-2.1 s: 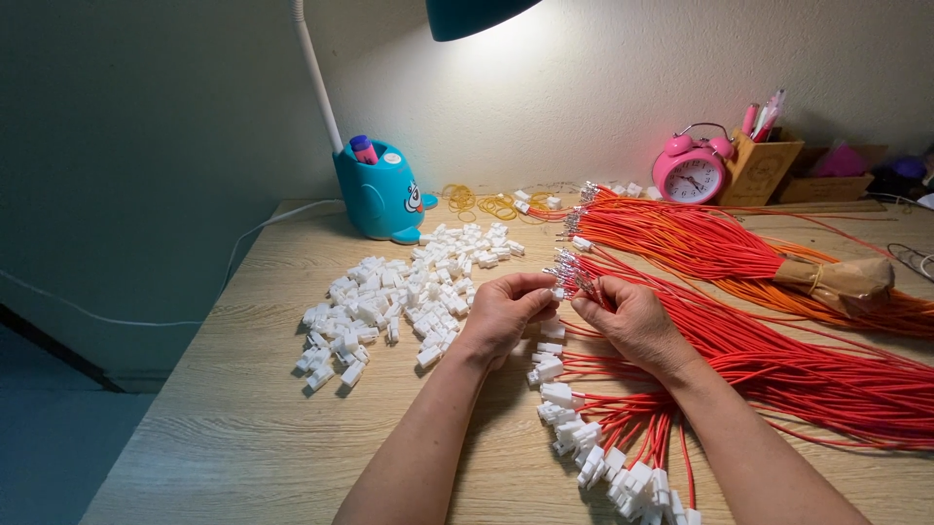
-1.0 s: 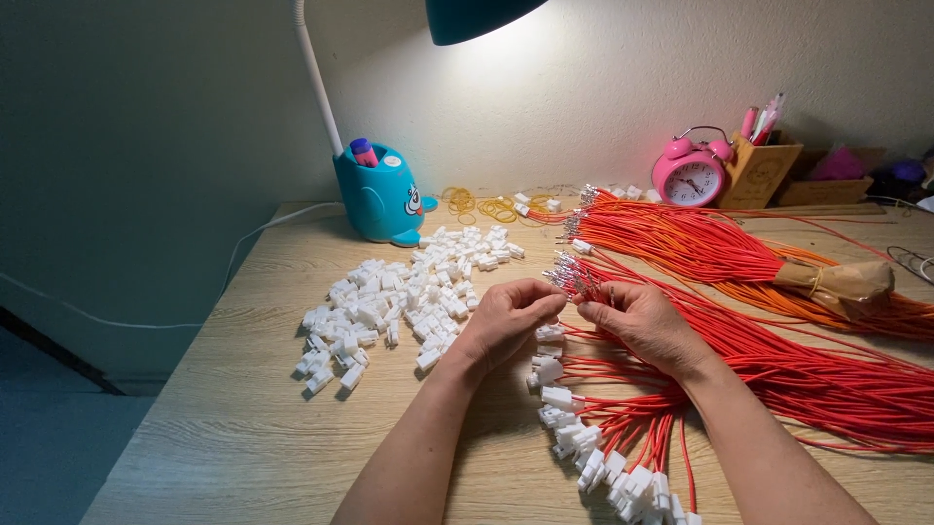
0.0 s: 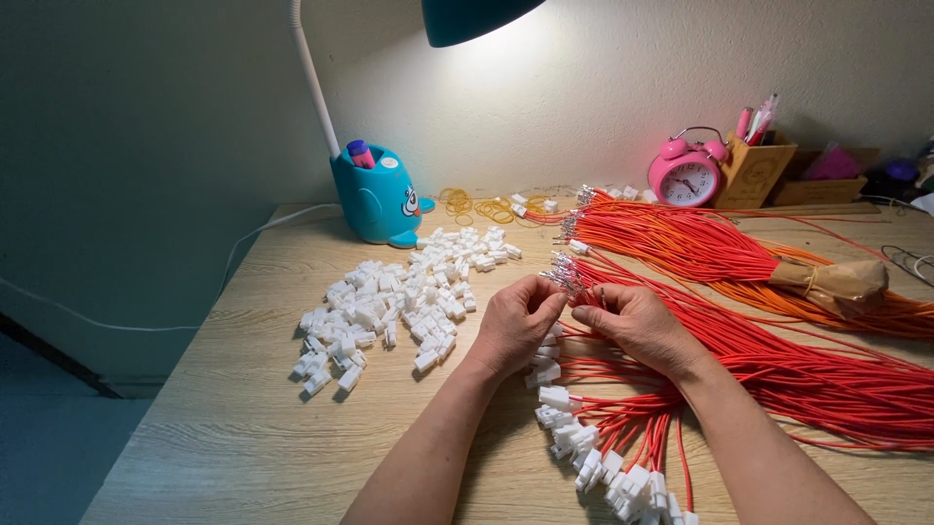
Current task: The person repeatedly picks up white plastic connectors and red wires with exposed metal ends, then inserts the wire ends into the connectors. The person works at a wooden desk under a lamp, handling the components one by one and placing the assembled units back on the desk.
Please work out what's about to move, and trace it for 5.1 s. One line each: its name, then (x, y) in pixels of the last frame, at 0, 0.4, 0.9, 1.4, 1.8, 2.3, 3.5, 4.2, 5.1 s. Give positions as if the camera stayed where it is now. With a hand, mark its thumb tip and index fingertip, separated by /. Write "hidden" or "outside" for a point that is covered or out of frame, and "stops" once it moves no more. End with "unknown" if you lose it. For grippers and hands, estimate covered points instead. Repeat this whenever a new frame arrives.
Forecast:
small bunch of red wires with metal ends: (591, 300) (593, 297) (596, 295) (595, 303) (596, 294) (594, 295) (599, 293) (621, 282) (603, 293)
left hand: (563, 297)/(565, 297) (561, 298)/(557, 298) (552, 292)/(558, 289) (552, 294)/(554, 298) (546, 288)/(547, 291) (467, 296)/(470, 293) (531, 287)/(537, 278) (595, 313)/(590, 309) (546, 278)/(541, 259)
right hand: (571, 314)/(575, 321) (574, 311)/(579, 315) (576, 309)/(583, 319) (579, 316)/(584, 318) (580, 303)/(587, 315) (581, 303)/(583, 311) (579, 296)/(581, 312) (596, 280)/(596, 298) (579, 303)/(594, 325)

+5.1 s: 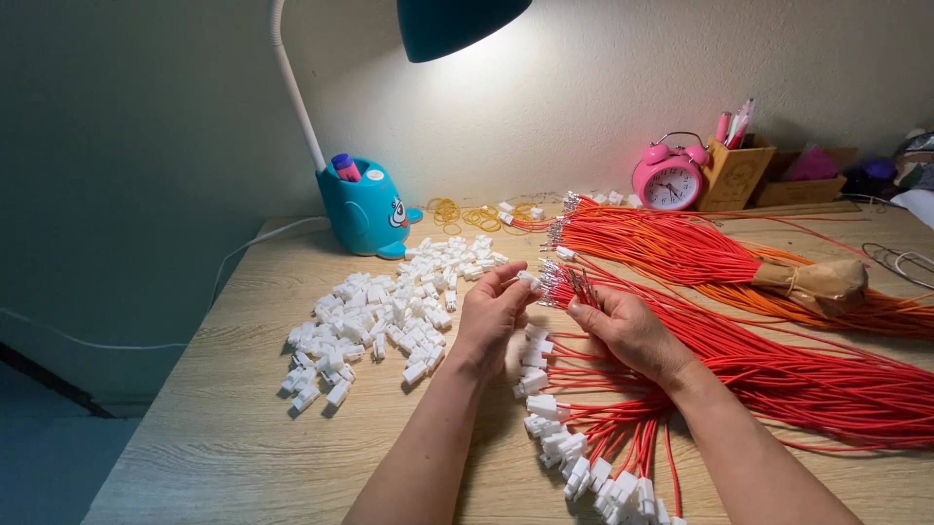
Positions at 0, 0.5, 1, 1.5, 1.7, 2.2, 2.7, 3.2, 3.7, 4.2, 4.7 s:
small bunch of red wires with metal ends: (588, 298) (595, 290) (586, 332) (586, 304) stops
white plastic connector: (530, 281) (541, 301) (523, 294) (535, 294) (539, 296) (537, 298) (540, 301) (545, 302) (550, 305) stops
bundle of red wires fitted with white connectors: (598, 440) (598, 440) (596, 457) (595, 471) stops
left hand: (531, 284)/(527, 265) (545, 309)/(543, 289) (526, 296)/(522, 281) (536, 298)/(533, 281) (537, 298)/(536, 280) (537, 297)/(534, 285) (544, 302)/(535, 289) (550, 302)/(546, 285) (552, 302)/(548, 289) (552, 303)/(548, 292) (559, 305)/(551, 298)
right hand: (564, 308)/(580, 330) (573, 294)/(581, 315) (567, 345)/(584, 363) (564, 313)/(570, 328) (565, 310)/(571, 328) (569, 312)/(573, 319) (568, 314)/(573, 321) (560, 317)/(572, 331) (568, 314)/(571, 323) stops

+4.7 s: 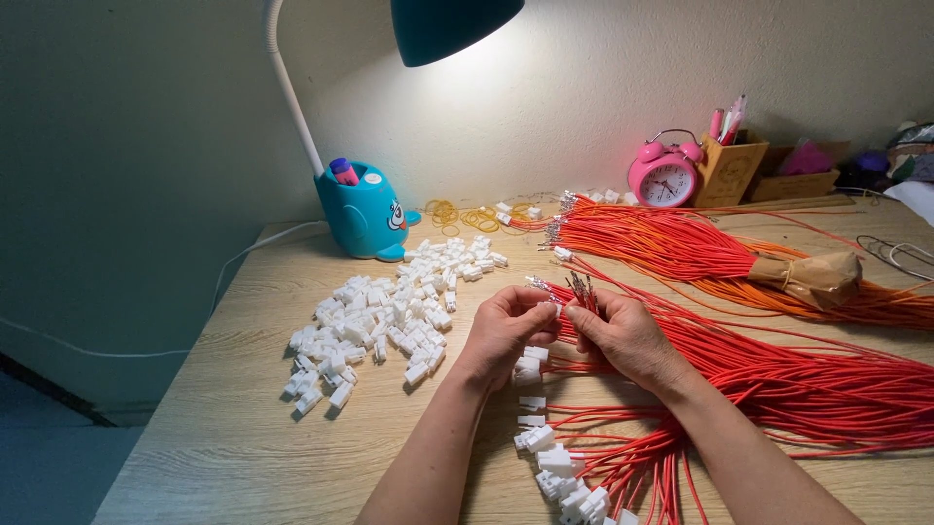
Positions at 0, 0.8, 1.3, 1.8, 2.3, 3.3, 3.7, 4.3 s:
white plastic connector: hidden hidden hidden hidden hidden (505, 287) (536, 300) (527, 301)
left hand: (558, 304)/(550, 298) (578, 318)/(574, 319) (570, 300)/(563, 313) (567, 307)/(562, 313) (556, 314)/(548, 321) (507, 293)/(494, 285) (539, 306)/(531, 293) (525, 305)/(524, 291)
right hand: (566, 310)/(570, 322) (563, 307)/(566, 322) (563, 349)/(559, 321) (568, 338)/(560, 322) (566, 332)/(569, 330) stops

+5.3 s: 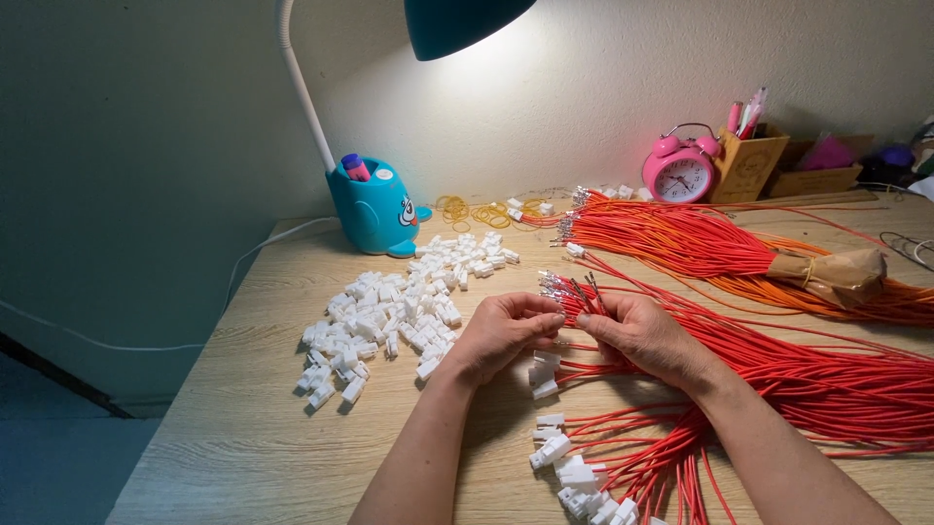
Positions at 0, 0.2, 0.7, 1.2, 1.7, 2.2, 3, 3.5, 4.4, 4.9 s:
left hand: (565, 323)/(563, 308) (565, 318)/(565, 308) (544, 307)/(549, 299) (537, 307)/(546, 293) (549, 314)/(553, 298) (558, 317)/(558, 301) (558, 318)/(559, 301) (546, 311)/(551, 296) (551, 319)/(558, 304) (555, 314)/(562, 300)

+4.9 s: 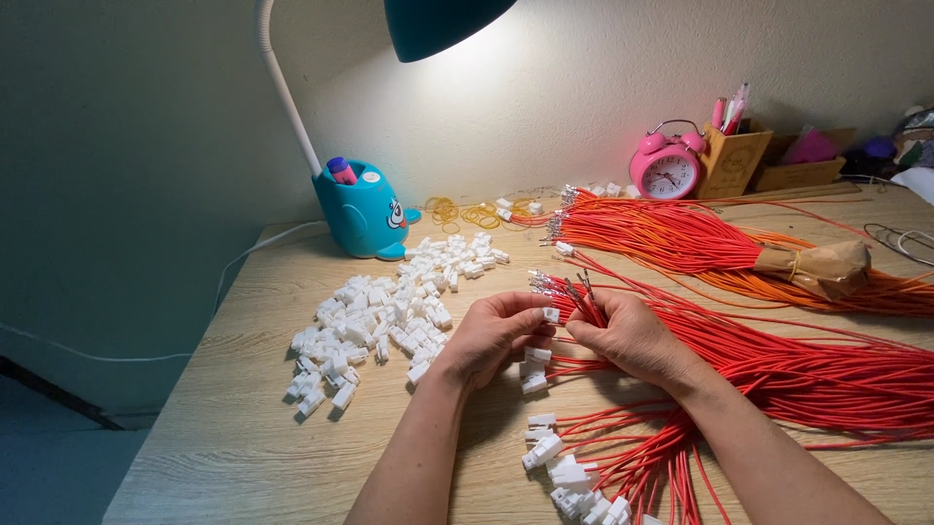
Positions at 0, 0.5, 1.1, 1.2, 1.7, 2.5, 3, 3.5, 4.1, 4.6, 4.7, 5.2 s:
left hand: (546, 314)/(552, 299) (545, 316)/(552, 300) (549, 318)/(557, 302) (548, 319)/(556, 302) (548, 318)/(554, 302) (570, 321)/(571, 317) (567, 309)/(565, 306) (566, 310)/(559, 313) (555, 305)/(555, 305) (554, 302)/(551, 296) (523, 281)/(517, 272) (461, 318)/(446, 300)

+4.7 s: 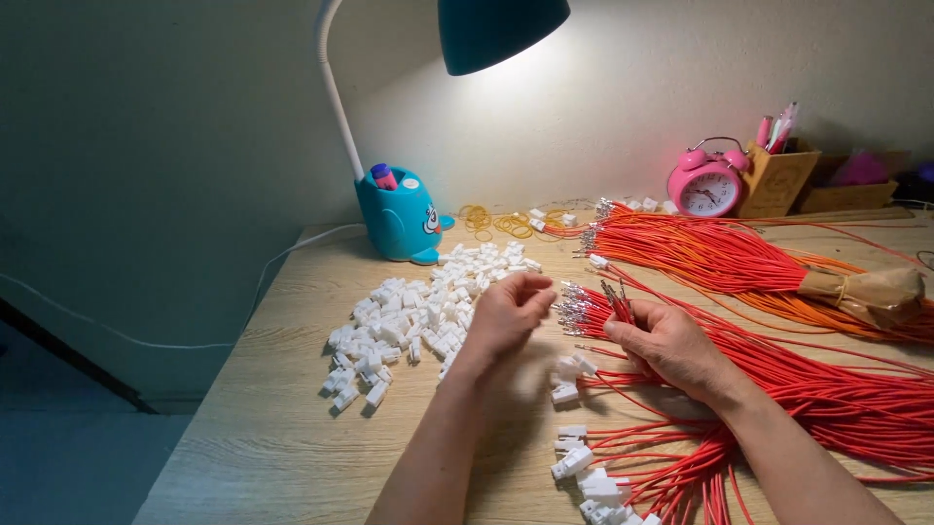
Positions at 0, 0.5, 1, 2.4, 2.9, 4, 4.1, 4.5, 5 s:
pile of white plastic connectors: (425, 315) (425, 315) (425, 315) (477, 297) (491, 298) stops
left hand: (556, 293)/(549, 284) (491, 327)/(477, 308) (445, 287)/(401, 247) (407, 273)/(356, 254) (489, 269)/(444, 254) (551, 382)/(544, 383) (550, 380)/(543, 383) (530, 375)/(531, 370) (541, 255)/(533, 244)
right hand: (602, 329)/(614, 337) (598, 330)/(609, 340) (599, 326)/(603, 333) (600, 332)/(601, 331) (599, 331)/(600, 333) (599, 325)/(589, 330) (601, 325)/(588, 328) (601, 326)/(590, 328) (603, 324)/(610, 335)

